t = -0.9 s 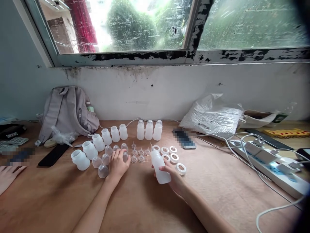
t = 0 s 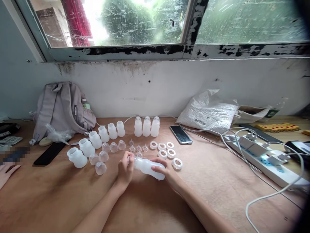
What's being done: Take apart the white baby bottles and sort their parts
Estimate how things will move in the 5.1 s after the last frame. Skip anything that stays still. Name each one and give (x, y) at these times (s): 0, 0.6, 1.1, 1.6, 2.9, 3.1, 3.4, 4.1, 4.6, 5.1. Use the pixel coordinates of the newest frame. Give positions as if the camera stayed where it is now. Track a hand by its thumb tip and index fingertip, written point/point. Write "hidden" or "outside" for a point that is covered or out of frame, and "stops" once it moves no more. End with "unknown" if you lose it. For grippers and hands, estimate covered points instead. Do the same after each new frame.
white baby bottle: (150, 168) (150, 176) (136, 144) (129, 129) stops
clear dome cap: (132, 161) (132, 168) (124, 132) (127, 120) stops
white screw ring: (163, 154) (163, 154) (163, 154) (163, 154) (162, 155) (160, 153) (152, 157) (147, 165) stops
clear silicone nipple: (139, 155) (139, 155) (139, 155) (139, 155) (138, 154) (140, 155) (147, 167) stops
left hand: (132, 154)/(133, 160) (133, 160)/(136, 165) (128, 129)/(128, 128) (130, 120)/(128, 117) (139, 155)/(140, 154) (140, 157)/(141, 157) (146, 165)/(147, 165) (140, 162)/(145, 161) (146, 166)/(149, 159) (147, 163)/(147, 164)
right hand: (152, 167)/(149, 162) (155, 168)/(149, 172) (158, 158)/(155, 153) (154, 160)/(152, 163) (164, 157)/(164, 155) (160, 157)/(160, 156) (155, 163)/(155, 153) (150, 171)/(146, 161) (150, 161)/(150, 163) (150, 162)/(148, 161)

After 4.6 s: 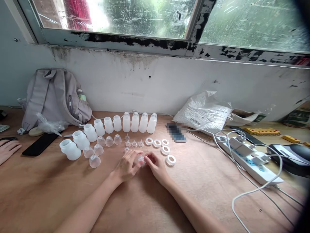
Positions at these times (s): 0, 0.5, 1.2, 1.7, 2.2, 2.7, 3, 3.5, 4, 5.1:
white baby bottle: (117, 124) (117, 124) (117, 124) (117, 124) (117, 124) (117, 124) (117, 124) (115, 124) (123, 124) (143, 157)
white screw ring: (141, 160) (143, 162) (143, 160) (142, 159) (147, 160) (149, 160) (140, 159) (107, 147) (117, 148) (131, 153)
clear silicone nipple: (141, 160) (143, 160) (142, 159) (142, 158) (145, 161) (146, 160) (138, 159) (105, 148) (115, 149) hidden
left hand: (141, 161)/(144, 154) (142, 159)/(142, 160) (143, 164)/(144, 158) (141, 162)/(143, 156) (144, 167)/(147, 162) (145, 159)/(143, 152) (137, 154)/(138, 154) (101, 143)/(108, 149) (112, 144)/(117, 151) (129, 151)/(130, 152)
right hand: (146, 156)/(145, 159) (146, 157)/(143, 157) (145, 158)/(144, 157) (144, 160)/(144, 157) (148, 161)/(151, 160) (145, 157)/(147, 155) (141, 156)/(142, 155) (118, 126)/(115, 117) (125, 125)/(124, 125) (144, 162)/(145, 152)

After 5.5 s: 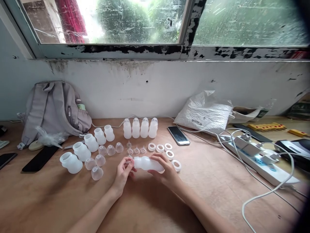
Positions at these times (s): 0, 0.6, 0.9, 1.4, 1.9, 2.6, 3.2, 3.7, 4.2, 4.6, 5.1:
white baby bottle: (150, 164) (149, 167) (147, 169) (149, 169) (151, 174) (150, 171) (149, 168) (159, 160) (156, 164) (154, 168) (154, 171)
clear dome cap: (97, 173) (97, 173) (97, 173) (97, 173) (97, 173) (97, 173) (97, 173) (127, 158) (138, 166) (137, 168) (136, 171)
white screw ring: (136, 162) (135, 166) (134, 169) (136, 165) (138, 171) (138, 172) (138, 169) (147, 157) (145, 163) (143, 168) (143, 171)
clear silicone nipple: hidden hidden hidden (131, 164) (132, 171) (133, 172) (133, 169) (142, 157) (140, 163) (138, 168) (137, 171)
left hand: (133, 161)/(134, 162) (132, 161)/(131, 170) (130, 160)/(129, 175) (130, 163)/(132, 156) (139, 175)/(139, 167) (139, 171)/(142, 170) (121, 172)/(117, 160) (124, 167)/(122, 158) (138, 173)/(136, 163) (138, 173)/(138, 163) (139, 178)/(138, 168)
right hand: (150, 170)/(149, 159) (151, 172)/(148, 161) (149, 176)/(146, 163) (149, 166)/(148, 166) (152, 163)/(150, 168) (154, 163)/(154, 167) (154, 158)/(154, 164) (167, 153)/(163, 156) unknown

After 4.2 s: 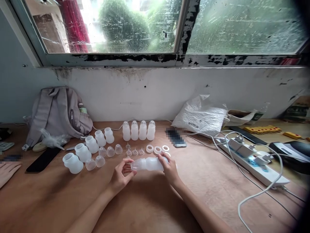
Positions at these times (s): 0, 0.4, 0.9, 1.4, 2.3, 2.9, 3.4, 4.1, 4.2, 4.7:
white baby bottle: (153, 164) (151, 168) (151, 171) (142, 163) (126, 174) (116, 132) stops
clear dome cap: (136, 166) (134, 167) (134, 170) (127, 157) (125, 159) (114, 124) (118, 124) stops
white screw ring: (142, 163) (141, 168) (140, 171) (133, 159) (128, 162) hidden hidden (117, 127) stops
clear silicone nipple: (137, 163) (135, 167) (135, 171) (128, 157) hidden hidden hidden hidden hidden hidden
left hand: (135, 172)/(134, 163) (135, 172)/(135, 163) (136, 177)/(136, 168) (128, 162)/(126, 151) (126, 172)/(127, 156) (102, 155)/(105, 153) (112, 160)/(115, 160) (120, 165)/(122, 165) (120, 165)/(123, 165) (128, 171)/(131, 161)

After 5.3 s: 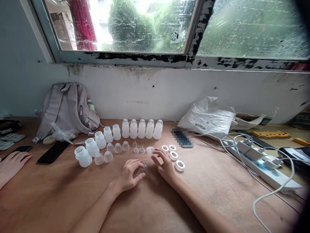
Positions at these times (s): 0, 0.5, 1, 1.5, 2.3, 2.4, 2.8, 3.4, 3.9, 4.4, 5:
white screw ring: (150, 151) (144, 166) (144, 163) (147, 160) (147, 160) (149, 160) (149, 159) (150, 155) (149, 155) (151, 158) (152, 158)
clear silicone nipple: (143, 169) (144, 166) (144, 162) (146, 159) (148, 159) (149, 158) (149, 158) (150, 154) (149, 155) (150, 159) (151, 159)
left hand: (143, 174)/(145, 168) (141, 170)/(142, 162) (149, 168)/(148, 158) (148, 162)/(148, 155) (148, 156)/(147, 157) (149, 156)/(148, 157) (149, 157)/(149, 158) (149, 158)/(151, 151) (149, 158)/(151, 150) (149, 161)/(153, 154) (150, 162)/(154, 153)
right hand: (154, 157)/(152, 154) (146, 169)/(143, 162) (150, 159)/(149, 161) (150, 154)/(151, 159) (150, 157)/(148, 156) (151, 156)/(149, 156) (150, 156)/(150, 157) (151, 156)/(149, 153) (150, 156)/(150, 154) (151, 157)/(154, 157) (152, 157)/(154, 157)

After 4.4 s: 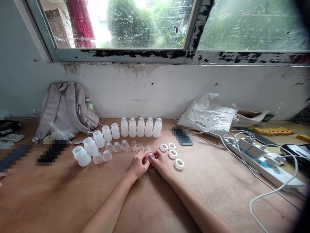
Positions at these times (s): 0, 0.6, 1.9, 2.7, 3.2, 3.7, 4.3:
white baby bottle: (115, 131) (115, 131) (115, 131) (115, 131) (115, 131) (115, 132) (151, 163)
white screw ring: (150, 157) (151, 156) (144, 157) (134, 161) (113, 158) (114, 158) (130, 159)
clear silicone nipple: (149, 158) (150, 157) (142, 157) (134, 158) (113, 154) (114, 154) (128, 157)
left hand: (148, 160)/(152, 152) (149, 161)/(153, 152) (144, 151)/(148, 152) (136, 157)/(136, 156) (113, 152)/(117, 154) (112, 151)/(117, 153) (127, 156)/(129, 154)
right hand: (150, 156)/(152, 156) (151, 156)/(153, 156) (149, 156)/(152, 160) (153, 153)/(152, 155) (130, 141)/(125, 138) (117, 132)/(115, 131) (147, 159)/(148, 152)

